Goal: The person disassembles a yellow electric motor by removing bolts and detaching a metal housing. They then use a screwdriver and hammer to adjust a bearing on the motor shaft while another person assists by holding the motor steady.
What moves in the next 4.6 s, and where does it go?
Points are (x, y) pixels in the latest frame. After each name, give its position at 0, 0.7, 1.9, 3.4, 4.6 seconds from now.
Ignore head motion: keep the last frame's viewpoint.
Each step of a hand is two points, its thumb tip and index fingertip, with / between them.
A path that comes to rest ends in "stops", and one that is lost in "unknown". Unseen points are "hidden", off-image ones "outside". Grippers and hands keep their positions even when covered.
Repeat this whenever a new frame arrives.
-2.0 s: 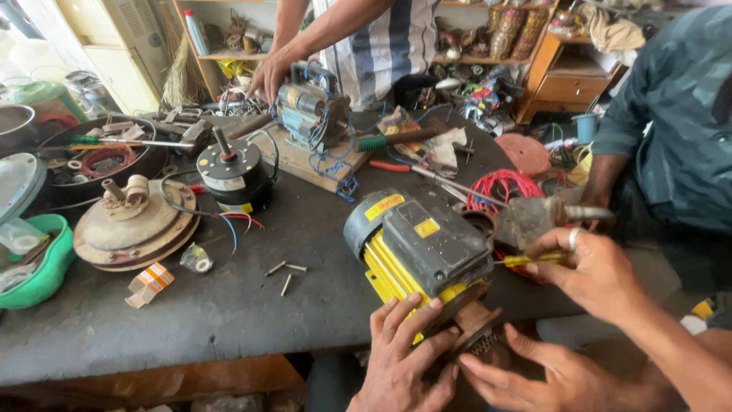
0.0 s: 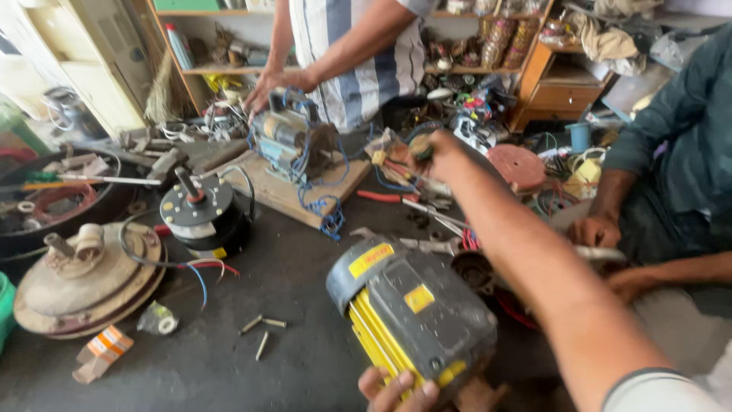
yellow electric motor: (414, 315) (416, 306) (416, 310) (400, 307) (402, 303)
hammer with green grip: (421, 149) outside outside outside outside
toothed metal impeller wheel: (483, 408) (483, 408) (486, 409) outside outside
left hand: outside/(454, 408) outside/(447, 397) (515, 397)/(467, 381) outside/(352, 377) outside
right hand: (418, 139)/(408, 144) outside outside outside outside

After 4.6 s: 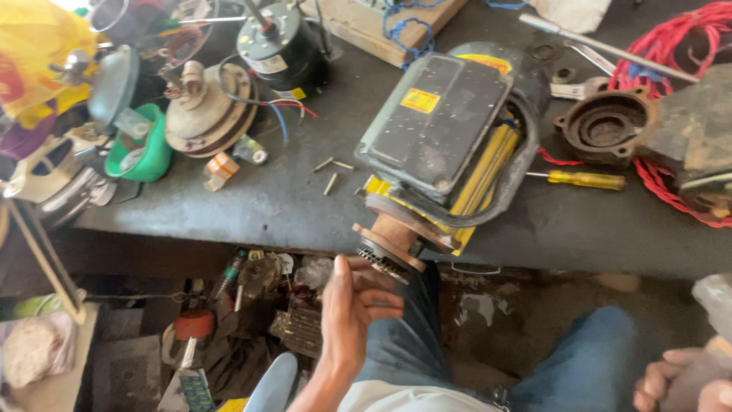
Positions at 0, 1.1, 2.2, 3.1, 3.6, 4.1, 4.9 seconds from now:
hammer with green grip: (707, 366) (571, 382) (466, 363) (471, 361) (482, 366) (457, 340) (562, 368)
toothed metal impeller wheel: (383, 263) (388, 253) (385, 251) (395, 248) (390, 254) stops
left hand: (342, 259)/(373, 260) (416, 272)/(361, 232) (421, 281)/(355, 240) (415, 261)/(379, 247) (414, 270)/(359, 233) (422, 274)/(370, 237) (412, 269)/(359, 232)
right hand: (727, 366)/(676, 351) (578, 394)/(584, 365) (459, 387)/(494, 350) (463, 389)/(499, 347) (476, 391)/(509, 349) (456, 373)/(485, 336) (554, 385)/(587, 368)

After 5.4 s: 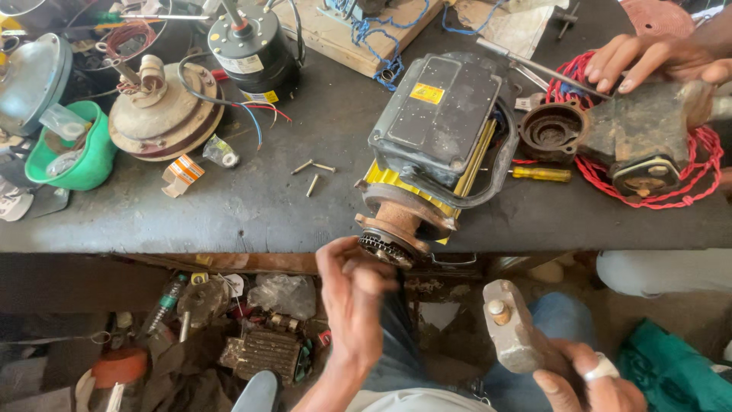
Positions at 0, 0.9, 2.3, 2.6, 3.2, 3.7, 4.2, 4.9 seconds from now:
hammer with green grip: (543, 349) (484, 351) (524, 330) (576, 285) (559, 271) (477, 334) (456, 334) (439, 303)
toothed metal impeller wheel: (385, 250) (384, 247) (384, 252) (387, 251) (389, 252) (384, 250) (384, 248) (395, 238)
left hand: (387, 275)/(354, 242) (412, 263)/(358, 243) (389, 275)/(344, 237) (406, 273)/(358, 238) (410, 271)/(357, 233) (409, 266)/(354, 240) (409, 270)/(355, 239) (389, 266)/(359, 233)
right hand: (555, 351)/(572, 345) (485, 374)/(504, 341) (520, 348)/(547, 317) (572, 300)/(599, 286) (548, 285)/(579, 267) (482, 359)/(508, 322) (455, 362)/(478, 317) (441, 332)/(460, 298)

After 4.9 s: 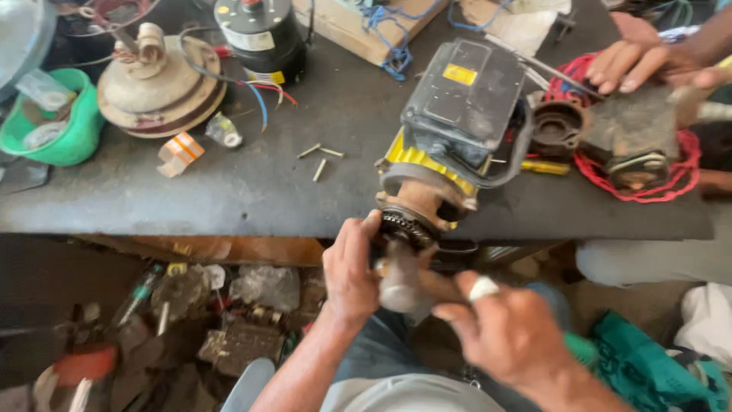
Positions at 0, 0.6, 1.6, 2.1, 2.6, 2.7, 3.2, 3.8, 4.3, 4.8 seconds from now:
hammer with green grip: (444, 291) (533, 306) (501, 330) (448, 298) (496, 332) (498, 334) (474, 345) (459, 334) (439, 306) (451, 332)
toothed metal impeller wheel: (405, 229) (397, 240) (390, 235) (395, 230) (391, 236) (391, 238) (395, 239) (396, 235) (395, 236) (397, 243)
left hand: (397, 256)/(371, 222) (424, 250)/(371, 231) (423, 256)/(363, 219) (410, 259)/(366, 221) (411, 245)/(371, 240) (381, 230)/(363, 245) (418, 251)/(368, 229) (417, 257)/(366, 214) (426, 259)/(364, 220) (405, 260)/(374, 221)
right hand: (446, 318)/(462, 286) (532, 328)/(535, 310) (491, 350)/(503, 324) (438, 327)/(447, 299) (496, 347)/(491, 326) (498, 348)/(493, 327) (469, 360)/(474, 331) (463, 361)/(468, 327) (449, 333)/(454, 309) (464, 360)/(462, 339)

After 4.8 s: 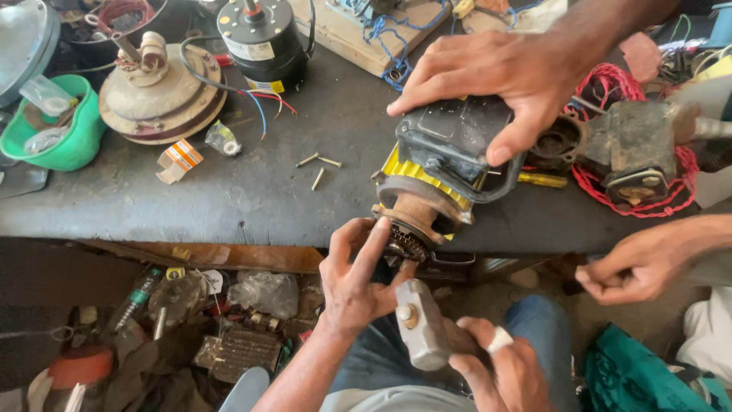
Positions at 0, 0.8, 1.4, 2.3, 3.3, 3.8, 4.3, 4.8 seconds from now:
yellow electric motor: (448, 147) (428, 138) stops
hammer with green grip: (457, 340) (543, 295) (530, 210) (573, 247) stops
small yellow-handled screwdriver: (538, 179) (538, 179) (538, 179) hidden (493, 216) (485, 194) (483, 222) (479, 194)
toothed metal impeller wheel: (404, 244) (418, 236) (423, 254) (430, 241) stops
left hand: (411, 261)/(380, 221) (436, 259)/(395, 234) (452, 256)/(399, 256) (452, 247)/(406, 242) (445, 251)/(410, 223) stops
right hand: (467, 363)/(466, 342) (544, 316)/(568, 296) (518, 220)/(541, 211) (518, 177)/(529, 152) (519, 219)/(503, 200) (493, 207)/(492, 183) (471, 239)/(471, 204) (476, 217)/(482, 185)

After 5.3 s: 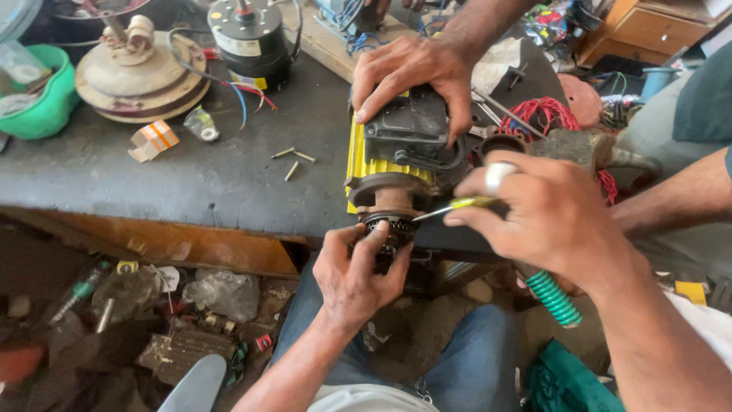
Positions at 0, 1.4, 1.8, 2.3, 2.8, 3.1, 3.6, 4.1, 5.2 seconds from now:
small yellow-handled screwdriver: (455, 205) hidden (385, 210) (479, 203) (544, 198) (527, 196) (493, 191) stops
toothed metal impeller wheel: (389, 232) (400, 236) (404, 232) (392, 233) (403, 244) (403, 242) (400, 236) (401, 236) (394, 235)
left hand: (403, 245)/(382, 223) (374, 221)/(411, 224) (379, 220)/(403, 219) (372, 223)/(393, 219) (380, 230)/(398, 242) (377, 227)/(407, 239) (369, 222)/(402, 234) (372, 222)/(402, 237) (376, 229)/(386, 227)
right hand: (453, 222)/(464, 196) (420, 227)/(393, 206) (395, 210)/(393, 192) (357, 199)/(358, 188) (565, 187)/(574, 187) (486, 184)/(497, 168) (419, 240)/(444, 200) (418, 239)/(438, 215) (408, 239)/(435, 214)

